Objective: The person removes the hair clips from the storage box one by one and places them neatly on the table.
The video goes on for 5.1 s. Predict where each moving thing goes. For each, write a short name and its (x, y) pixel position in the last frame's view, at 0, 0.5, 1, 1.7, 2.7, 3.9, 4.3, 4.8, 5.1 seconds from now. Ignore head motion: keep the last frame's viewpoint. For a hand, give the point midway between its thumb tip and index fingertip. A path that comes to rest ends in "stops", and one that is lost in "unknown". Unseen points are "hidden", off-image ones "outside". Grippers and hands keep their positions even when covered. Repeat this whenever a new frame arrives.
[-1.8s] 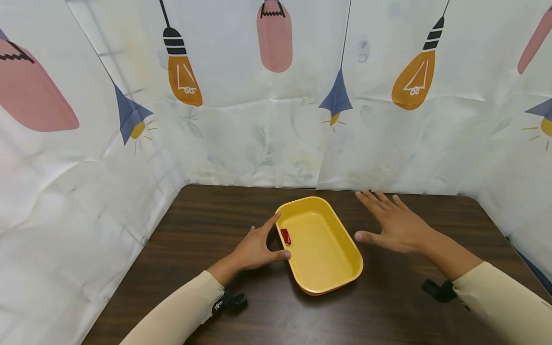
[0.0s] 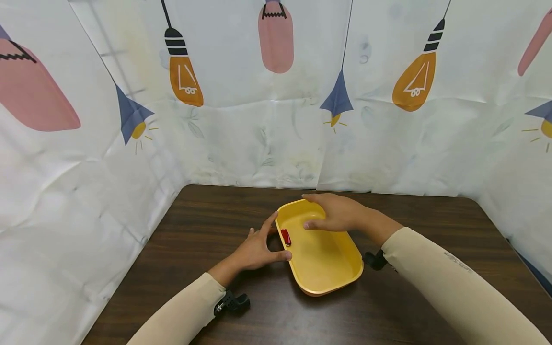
red hair clip: (288, 237) (288, 237) (288, 237) (288, 237) (287, 235) (288, 233) (294, 224) (302, 218) (308, 216)
right hand: (294, 211) (286, 216) (281, 225) (277, 233) (276, 240) (279, 237) (284, 230) (292, 222) (299, 221)

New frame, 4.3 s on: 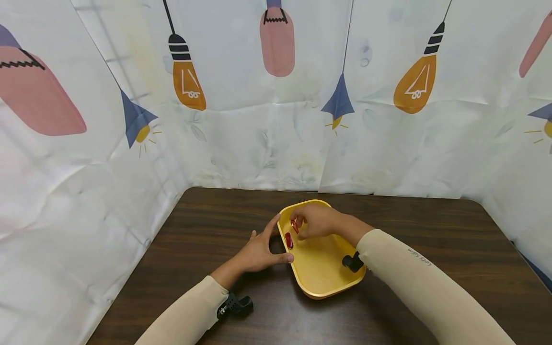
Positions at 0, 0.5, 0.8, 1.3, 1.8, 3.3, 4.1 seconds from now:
red hair clip: (296, 226) (304, 220) (310, 218) (321, 217) (334, 218) (367, 220) (381, 227)
right hand: (286, 232) (294, 224) (301, 223) (312, 222) (325, 222) (358, 224) (373, 231)

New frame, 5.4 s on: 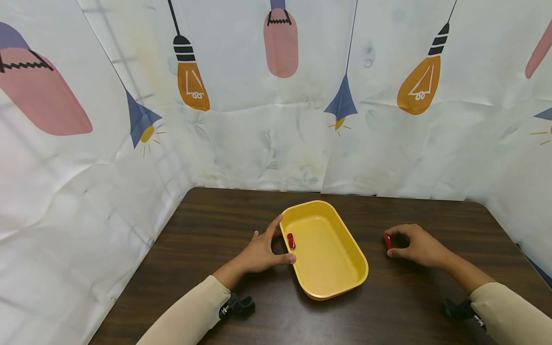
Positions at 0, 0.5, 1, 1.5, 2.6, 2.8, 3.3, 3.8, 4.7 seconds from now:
right hand: (380, 245) (379, 247) (380, 247) (377, 235) (352, 216) (347, 214) (335, 212) (324, 211) (304, 210)

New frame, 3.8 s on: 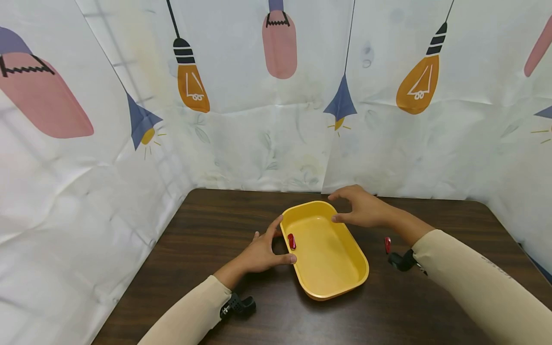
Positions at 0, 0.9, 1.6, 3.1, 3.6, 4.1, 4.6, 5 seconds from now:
right hand: (324, 211) (304, 210) (291, 217) (284, 244) (283, 246) (282, 247) (282, 245) (285, 237)

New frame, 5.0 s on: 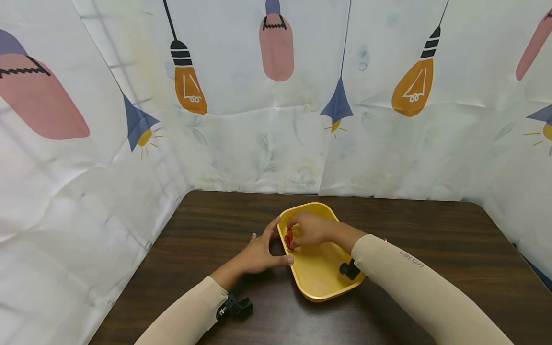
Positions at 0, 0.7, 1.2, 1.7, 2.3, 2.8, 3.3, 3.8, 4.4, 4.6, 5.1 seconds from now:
red hair clip: (291, 235) (317, 218) (331, 217) (348, 216) (365, 219) (379, 221) (390, 229) (393, 237) (392, 242) stops
right hand: (282, 239) (308, 223) (322, 221) (339, 220) (358, 223) (371, 225) (384, 230) (386, 240) (385, 245) (384, 246) (383, 250)

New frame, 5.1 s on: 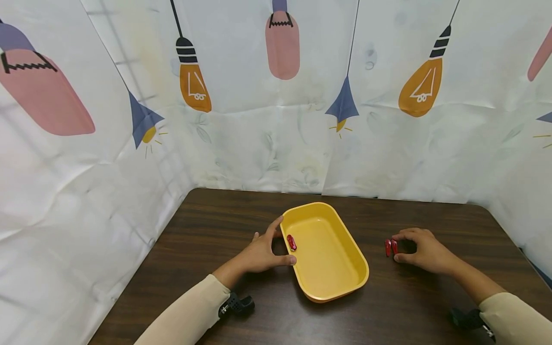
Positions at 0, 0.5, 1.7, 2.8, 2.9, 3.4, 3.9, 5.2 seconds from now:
right hand: (387, 251) (387, 253) (374, 229) (343, 212) (341, 211) (327, 210) (312, 212) (284, 229)

